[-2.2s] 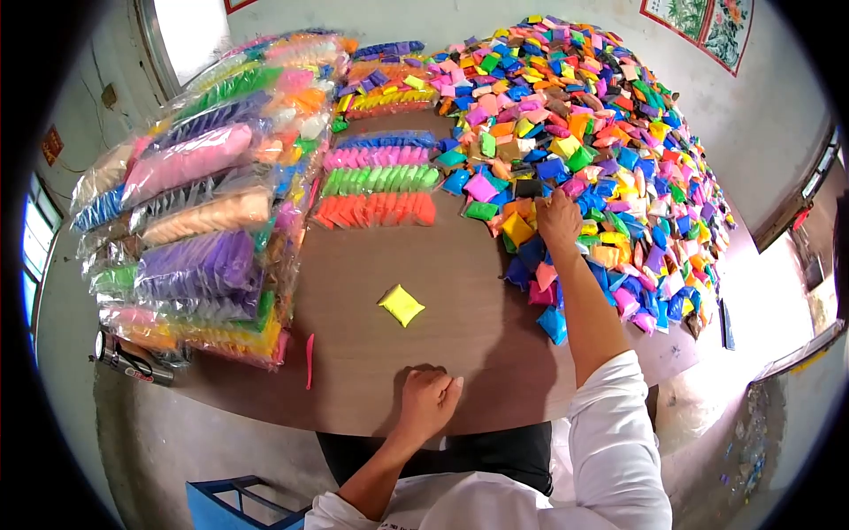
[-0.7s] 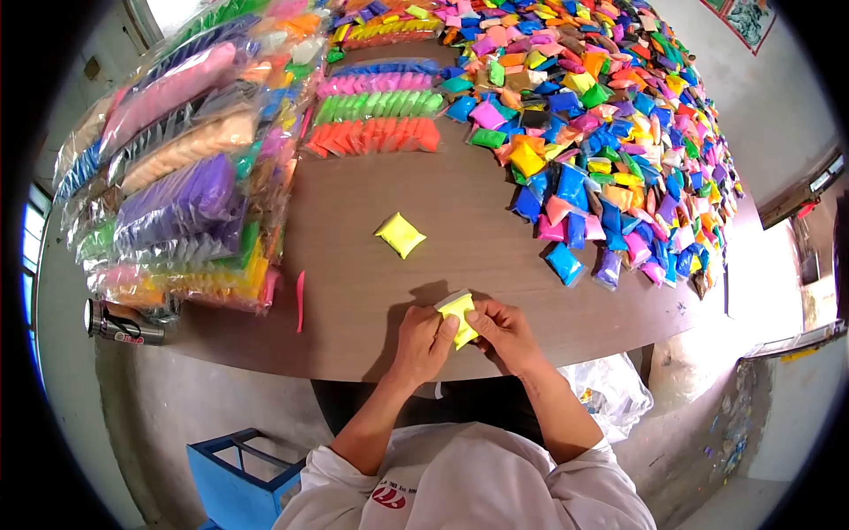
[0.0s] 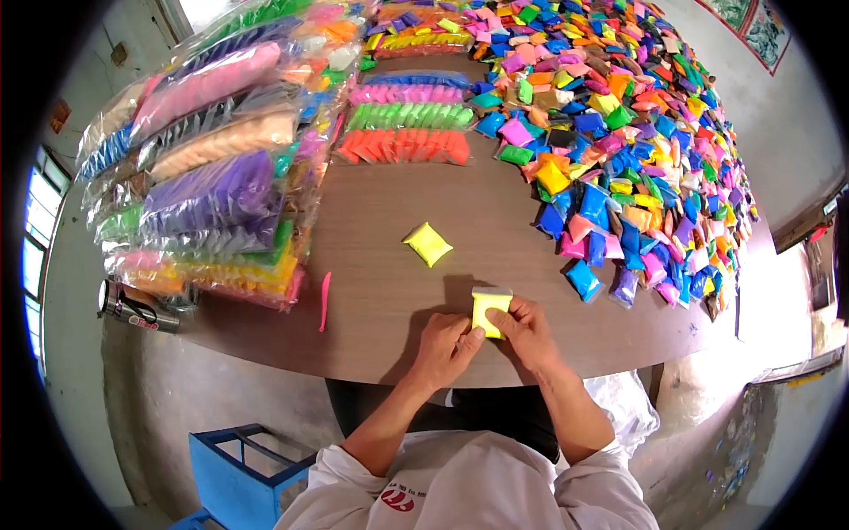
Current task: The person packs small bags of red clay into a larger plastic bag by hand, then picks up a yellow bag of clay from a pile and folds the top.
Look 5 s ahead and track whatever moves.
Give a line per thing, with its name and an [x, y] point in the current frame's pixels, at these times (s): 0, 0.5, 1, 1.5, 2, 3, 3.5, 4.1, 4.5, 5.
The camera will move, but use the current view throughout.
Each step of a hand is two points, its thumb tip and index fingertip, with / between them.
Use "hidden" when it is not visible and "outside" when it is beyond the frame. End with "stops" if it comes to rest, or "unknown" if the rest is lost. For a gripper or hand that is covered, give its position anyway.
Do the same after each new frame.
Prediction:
small yellow clay bag: [490, 311] [458, 221] [462, 256] [457, 249] stops
small yellow clay bag: hidden hidden hidden hidden hidden [565, 237] [490, 311] [487, 321] stops
right hand: [490, 309]/[482, 305] [454, 222]/[460, 221] [461, 257]/[463, 258] [458, 244]/[469, 229] [583, 199]/[590, 194] [569, 242]/[572, 225] [493, 325]/[493, 311] [507, 334]/[507, 324] [491, 319]/[483, 316] [495, 319]/[482, 319]

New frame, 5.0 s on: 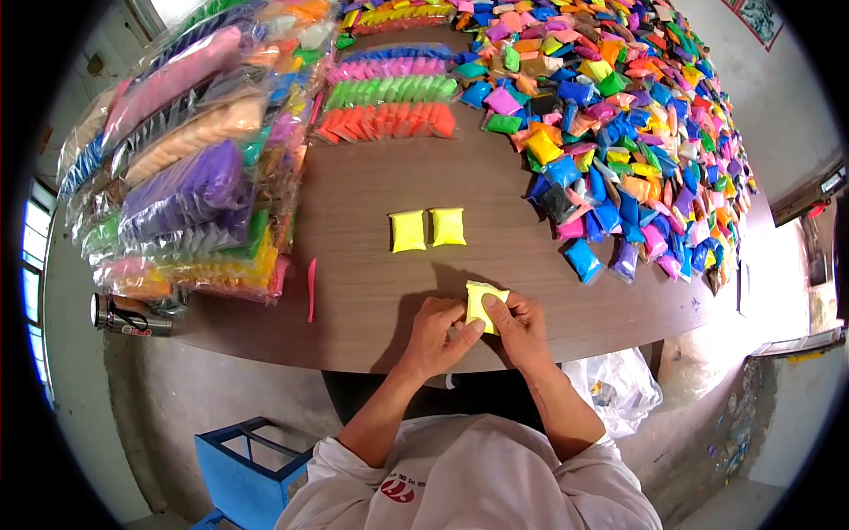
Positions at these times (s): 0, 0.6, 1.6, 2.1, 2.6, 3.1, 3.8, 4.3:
small yellow clay bag: [484, 306] [471, 314] stops
left hand: [484, 324]/[466, 324] [474, 315]/[465, 313] stops
right hand: [489, 300]/[475, 300] [502, 298]/[490, 305] [487, 309]/[481, 306] [493, 304]/[484, 303] [490, 314]/[483, 311] [487, 303]/[482, 299] [535, 296]/[539, 287] [487, 330]/[492, 311]

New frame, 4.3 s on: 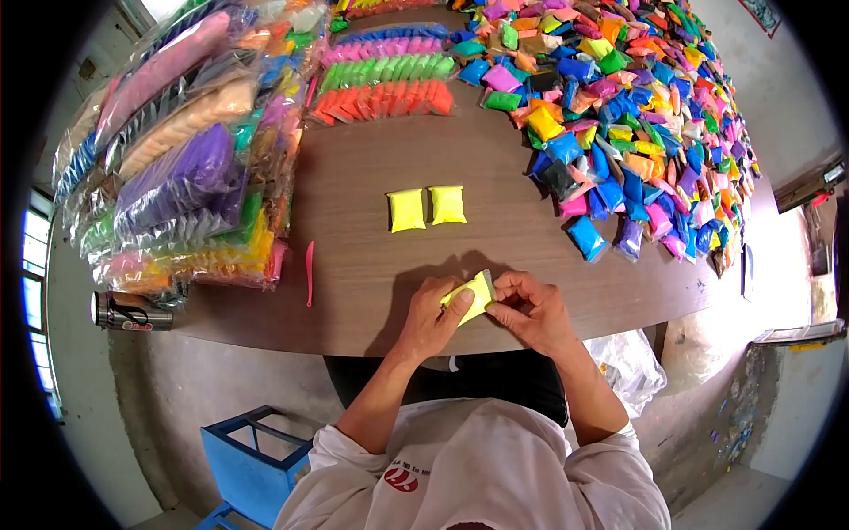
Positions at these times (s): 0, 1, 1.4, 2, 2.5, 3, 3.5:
right hand: [490, 310]/[494, 291] [490, 292]/[485, 290] [495, 276]/[484, 288] [489, 284]/[487, 291] [493, 290]/[484, 292] [493, 282]/[485, 294] [492, 307]/[493, 313]

